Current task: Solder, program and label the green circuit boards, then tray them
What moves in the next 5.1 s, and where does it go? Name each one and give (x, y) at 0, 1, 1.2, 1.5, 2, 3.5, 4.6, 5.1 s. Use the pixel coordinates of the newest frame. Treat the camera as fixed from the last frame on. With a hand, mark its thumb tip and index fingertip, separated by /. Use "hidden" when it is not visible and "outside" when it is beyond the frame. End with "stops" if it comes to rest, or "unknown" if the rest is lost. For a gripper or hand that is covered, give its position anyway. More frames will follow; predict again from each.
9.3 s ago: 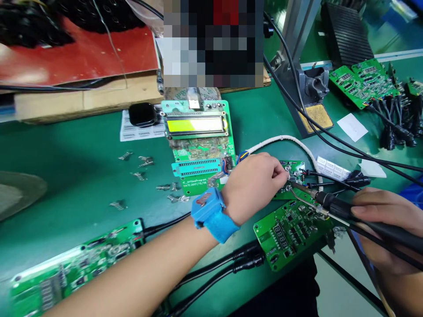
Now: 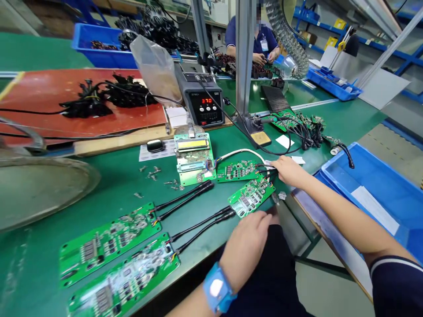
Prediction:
pair of green circuit boards with black leads: (246, 185) (319, 197) (283, 191) (255, 181) (252, 183) stops
white programming cable with probe: (246, 151) (248, 151) (249, 137) (252, 136) (260, 139) (234, 175) (230, 170) (229, 177)
left hand: (265, 223)/(272, 214) (264, 179)/(270, 175) (230, 133)/(232, 123) (229, 138)/(235, 128) (111, 210)/(120, 188) outside/(121, 293) outside/(121, 291) unknown
right hand: (281, 172)/(270, 166) (362, 188)/(354, 176) (320, 182)/(314, 173) (292, 170)/(289, 163) (237, 184)/(241, 182) (134, 237)/(119, 227) (126, 237)/(119, 234) (127, 234)/(117, 231)

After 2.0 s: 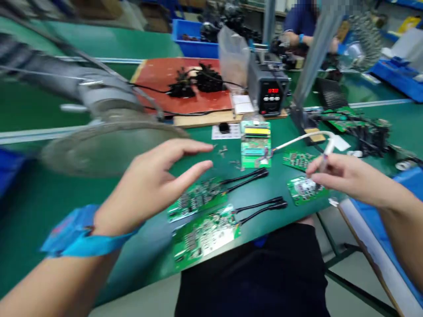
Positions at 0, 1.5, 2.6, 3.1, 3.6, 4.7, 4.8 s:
white programming cable with probe: (321, 133) (293, 165) (287, 160) (277, 165) (272, 166) (271, 170) (271, 170)
left hand: (217, 173)/(218, 156) (197, 284)/(201, 237) (197, 281)/(201, 236) unknown
right hand: (309, 175)/(308, 174) (212, 198)/(204, 187) (206, 196)/(202, 192) (205, 193)/(200, 189) stops

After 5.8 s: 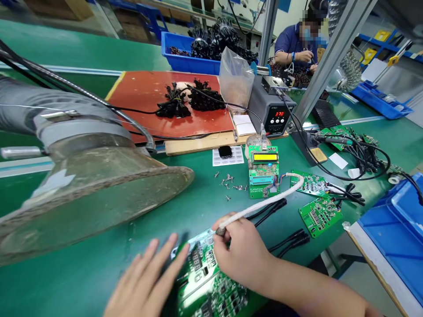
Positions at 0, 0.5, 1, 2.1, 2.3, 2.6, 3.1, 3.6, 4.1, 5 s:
white programming cable with probe: (284, 195) (286, 195) (292, 196) stops
right hand: (220, 236)/(210, 233) (222, 235)/(213, 232) (233, 231)/(224, 227) (233, 230)/(225, 228) stops

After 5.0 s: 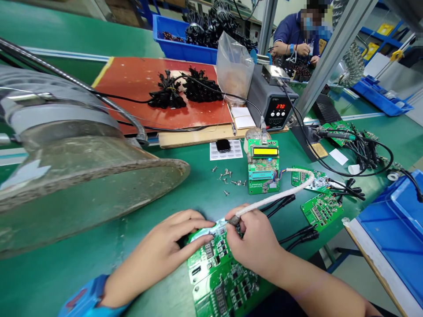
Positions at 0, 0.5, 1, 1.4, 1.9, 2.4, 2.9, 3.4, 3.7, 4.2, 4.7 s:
white programming cable with probe: (294, 190) (294, 190) (295, 190) (295, 190) (314, 215) (314, 229) (315, 228) (310, 229) (306, 230) stops
left hand: (210, 238)/(217, 228) (210, 237)/(217, 228) (210, 238)/(217, 227) (211, 243)/(217, 229) (220, 280)/(223, 231) (224, 289)/(226, 230) stops
right hand: (231, 226)/(226, 223) (231, 226)/(225, 223) (231, 227)/(226, 224) (232, 226)/(226, 225) (258, 262)/(252, 256) (267, 286)/(260, 281) (271, 284)/(265, 281) (265, 287)/(257, 282) (259, 285)/(252, 281) (257, 283)/(249, 282) (255, 283)/(247, 281)

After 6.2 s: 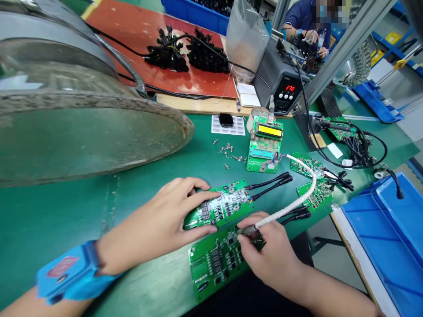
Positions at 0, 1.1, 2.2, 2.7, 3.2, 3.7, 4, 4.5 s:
left hand: (213, 230)/(221, 198) (215, 227)/(221, 197) (213, 229)/(220, 199) (213, 231)/(221, 199) (214, 231)/(221, 199) (215, 229)/(221, 198) (216, 233)/(217, 204) (214, 234)/(217, 209)

